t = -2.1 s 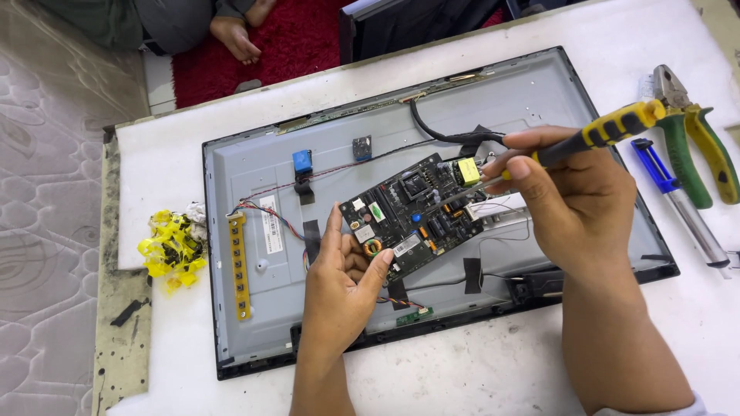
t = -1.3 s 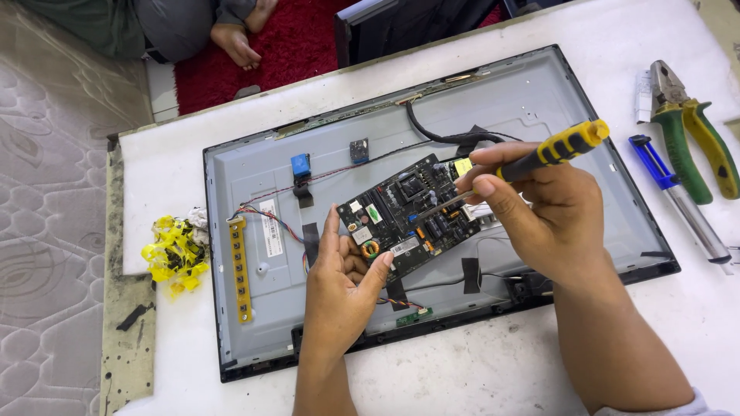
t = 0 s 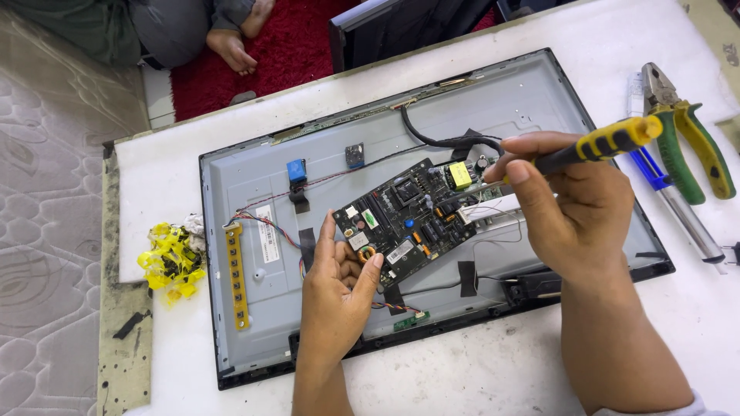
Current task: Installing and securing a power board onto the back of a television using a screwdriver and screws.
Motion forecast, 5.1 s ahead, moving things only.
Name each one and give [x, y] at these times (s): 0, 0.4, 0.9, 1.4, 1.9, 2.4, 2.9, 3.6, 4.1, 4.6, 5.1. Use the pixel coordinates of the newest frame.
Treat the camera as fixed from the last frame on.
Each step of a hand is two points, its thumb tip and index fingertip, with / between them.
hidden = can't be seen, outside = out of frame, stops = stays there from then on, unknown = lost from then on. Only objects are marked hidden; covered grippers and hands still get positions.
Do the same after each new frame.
yellow and black screwdriver: [578, 151] [454, 202] [456, 204] [456, 204] [457, 204] [447, 211] [469, 203] [438, 214] [444, 211] stops
left hand: [377, 259]/[326, 209] [381, 262]/[326, 208] [390, 269]/[330, 208] [389, 267]/[331, 208] [386, 265]/[330, 208] [385, 263]/[329, 207] [367, 256]/[323, 208] [367, 255]/[322, 211] [376, 260]/[324, 213] stops
right hand: [515, 165]/[511, 148] [447, 214]/[451, 196] [442, 214]/[456, 211] [455, 213]/[456, 201] [444, 215]/[455, 206] [448, 217]/[448, 204] [464, 214]/[465, 207] [433, 224]/[442, 218] [440, 220]/[446, 215] [440, 225]/[447, 218] [447, 220]/[451, 221]

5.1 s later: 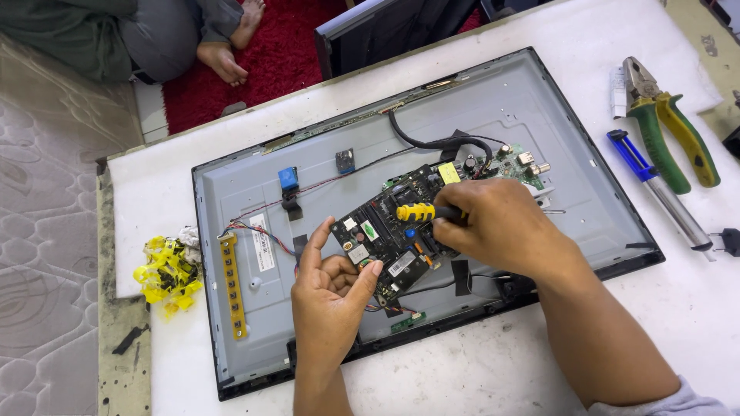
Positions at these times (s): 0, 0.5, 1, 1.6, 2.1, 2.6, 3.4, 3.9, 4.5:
yellow and black screwdriver: [443, 213] [465, 192] [443, 211] [454, 198] [456, 194] [450, 172] [485, 148] [464, 170] [471, 167]
right hand: [441, 221]/[445, 222] [456, 201]/[487, 213] [442, 220]/[439, 211] [453, 208]/[450, 186] [457, 205]/[451, 178] [436, 221]/[440, 145] [494, 169]/[487, 141] [479, 186]/[472, 171] [506, 141]/[546, 192]

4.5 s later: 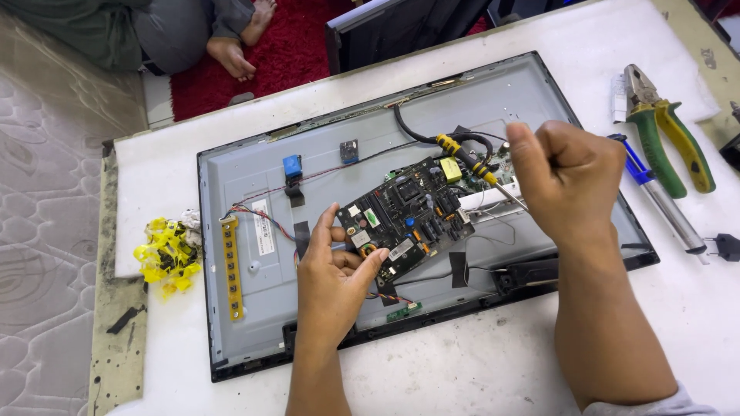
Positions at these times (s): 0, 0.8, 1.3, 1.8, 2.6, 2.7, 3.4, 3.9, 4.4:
yellow and black screwdriver: [472, 161] [472, 161] [472, 161] [472, 161] [472, 161] [472, 161] [472, 161] [469, 157] [606, 46]

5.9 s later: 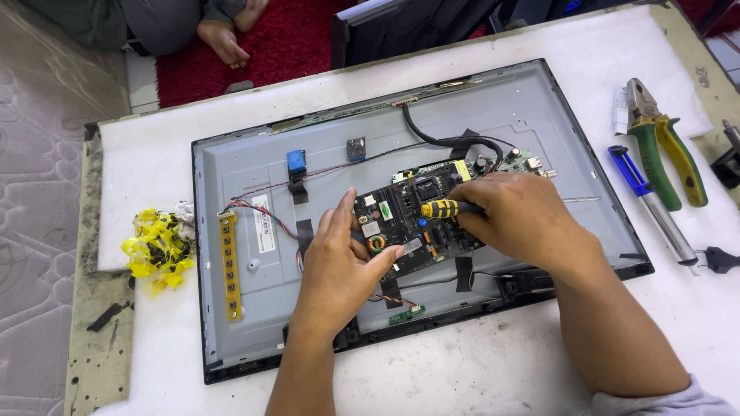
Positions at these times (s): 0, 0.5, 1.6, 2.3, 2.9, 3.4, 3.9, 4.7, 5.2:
yellow and black screwdriver: [465, 208] [464, 206] [486, 164] [486, 167] [479, 176] [477, 188] [480, 193] [585, 158] [625, 199]
left hand: [397, 250]/[352, 188] [398, 250]/[352, 189] [383, 237]/[346, 181] [386, 236]/[349, 182] [377, 242]/[336, 186] [381, 242]/[338, 189] [380, 244]/[342, 188] [385, 243]/[345, 190] [403, 259]/[338, 191]
right hand: [463, 212]/[453, 199] [452, 213]/[453, 197] [470, 166]/[466, 173] [461, 189]/[470, 191] [458, 187]/[467, 193] [456, 196]/[452, 175] [463, 199]/[455, 177] [561, 165]/[554, 176] [614, 199]/[574, 183]

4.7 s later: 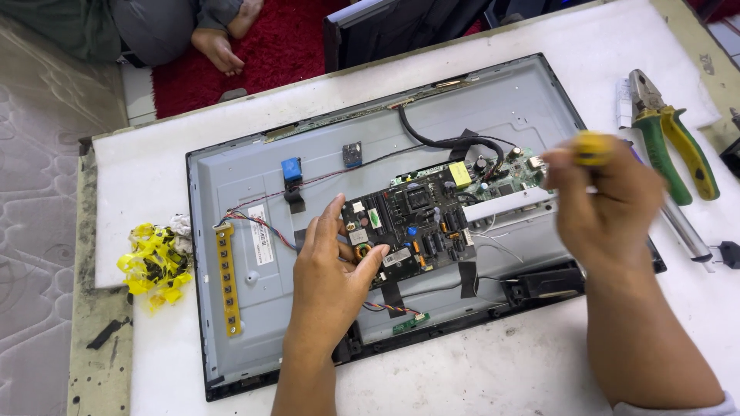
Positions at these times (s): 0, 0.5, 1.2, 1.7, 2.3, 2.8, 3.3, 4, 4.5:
yellow and black screwdriver: [584, 154] [627, 196] [576, 233] [468, 185] [467, 182] [466, 183] [458, 206] stops
left hand: [382, 248]/[340, 195] [401, 263]/[333, 196] [402, 263]/[334, 197] [403, 262]/[337, 196] [401, 262]/[338, 192] [415, 283]/[337, 194] stops
right hand: [560, 161]/[553, 173] [616, 195]/[574, 180] [537, 232]/[514, 208] [454, 198]/[440, 174] [450, 196]/[455, 180] [446, 199]/[449, 174] [438, 222]/[451, 205] [444, 221]/[444, 198] [443, 220]/[450, 202]

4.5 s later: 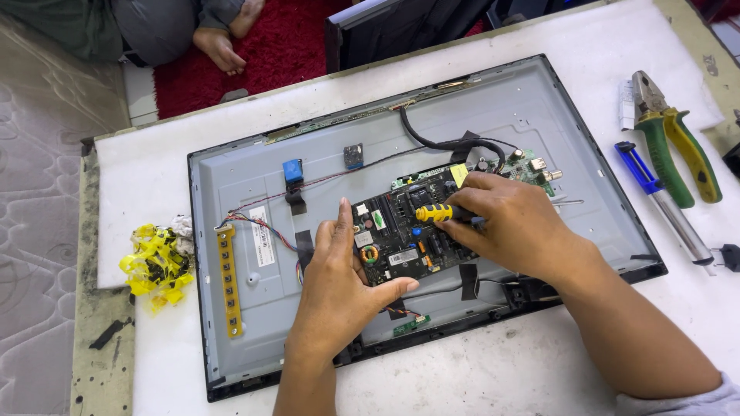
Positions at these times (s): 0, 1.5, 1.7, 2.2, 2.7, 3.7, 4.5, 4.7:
yellow and black screwdriver: [459, 211] [552, 257] [563, 285] [568, 274] [600, 251] [484, 213] [484, 238] [485, 237]
left hand: [415, 282]/[339, 197] [421, 242]/[411, 218] [420, 241]/[411, 217] [414, 234]/[412, 214] [421, 223]/[413, 213] [412, 226]/[410, 222] [392, 232]/[394, 236] [395, 233]/[396, 235]
right hand: [443, 223]/[451, 205] [495, 262]/[488, 239] [529, 287]/[491, 275] [539, 277]/[493, 266] [558, 250]/[522, 236] [487, 218]/[450, 195] [472, 233]/[441, 203] [475, 235]/[441, 203]

